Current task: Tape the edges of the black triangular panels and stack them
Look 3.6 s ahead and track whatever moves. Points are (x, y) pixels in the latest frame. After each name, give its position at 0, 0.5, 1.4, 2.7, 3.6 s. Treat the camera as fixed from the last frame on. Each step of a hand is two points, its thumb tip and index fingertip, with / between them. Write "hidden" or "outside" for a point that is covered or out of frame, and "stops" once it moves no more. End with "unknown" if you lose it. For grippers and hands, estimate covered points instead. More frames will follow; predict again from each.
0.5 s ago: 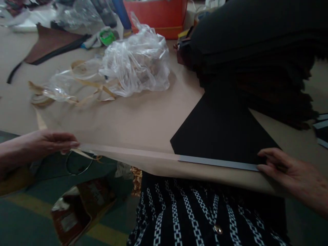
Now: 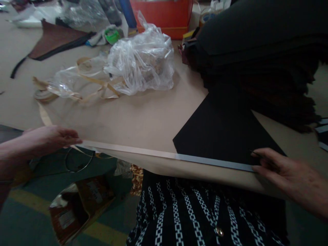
black triangular panel: (225, 130) (225, 130) (225, 130) (225, 130) (227, 139)
tape strip with tan backing: (131, 150) (126, 148) (102, 157) (92, 159) (110, 135)
yellow-handled blade: (264, 160) (237, 162) (188, 165) (188, 177) (261, 126)
right hand: (252, 166)/(249, 160) (182, 155)/(185, 157) (184, 163)/(178, 145) (183, 165)/(178, 147) (256, 135)/(259, 139)

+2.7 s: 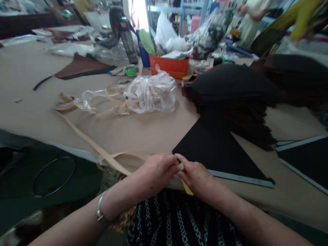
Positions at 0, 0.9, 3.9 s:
black triangular panel: (215, 149) (215, 152) (228, 188)
tape strip with tan backing: (110, 160) (126, 142) (204, 157)
yellow-handled blade: (186, 183) (239, 143) (273, 141)
left hand: (178, 168)/(173, 177) (182, 167)/(184, 173) (184, 160)/(175, 166)
right hand: (181, 172)/(177, 158) (237, 150)/(240, 153) (266, 149)/(266, 152)

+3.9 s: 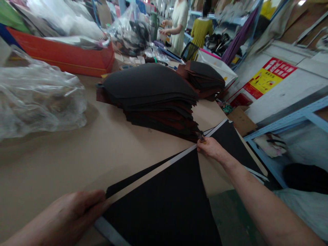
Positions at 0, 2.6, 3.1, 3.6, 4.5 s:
tape strip with tan backing: (141, 181) outside outside outside outside
yellow-handled blade: (200, 137) (199, 143) (98, 191) (99, 186) (117, 219)
right hand: (198, 146)/(198, 148) (196, 150)/(198, 150) (107, 194)/(110, 199) (102, 191)/(103, 201) (112, 207)/(106, 191)

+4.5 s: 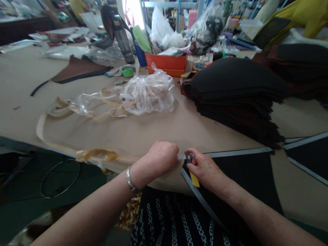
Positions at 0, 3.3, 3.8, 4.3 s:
black triangular panel: (236, 74) hidden hidden (207, 142)
tape strip with tan backing: (123, 159) (133, 161) (131, 163) (124, 167)
yellow-handled blade: (193, 174) hidden hidden (218, 166)
left hand: (174, 156)/(173, 160) (190, 164)/(188, 165) (189, 166)/(187, 166) (189, 177)/(186, 179)

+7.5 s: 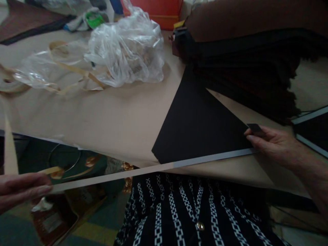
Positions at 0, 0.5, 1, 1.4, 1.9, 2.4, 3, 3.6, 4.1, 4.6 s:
black triangular panel: (197, 126) (197, 126) (197, 126) (197, 126) (197, 126) (197, 126) (197, 126) (196, 132) (204, 139) (222, 168)
tape strip with tan backing: (123, 175) (114, 176) (132, 169) (107, 164) (101, 171) (101, 172) (103, 172) (77, 163) (176, 151) (138, 156)
yellow-handled blade: (256, 130) (257, 131) (220, 138) (171, 173) (173, 178) (174, 179) (214, 141) (248, 108) (253, 148) hidden
right hand: (246, 138)/(244, 136) (246, 140)/(247, 135) (220, 145)/(218, 151) (167, 173)/(166, 178) (168, 174)/(168, 176) (169, 174)/(168, 176) (173, 171)/(171, 178) (240, 118)/(236, 119) (251, 152)/(257, 160) (276, 224)/(285, 229)

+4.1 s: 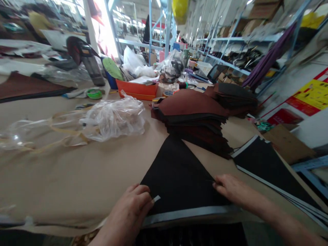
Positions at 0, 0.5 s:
black triangular panel: (179, 181) (198, 208)
tape strip with tan backing: (156, 199) (118, 213)
left hand: (153, 200)/(149, 213) (173, 198)/(168, 210)
right hand: (215, 187)/(221, 193) outside

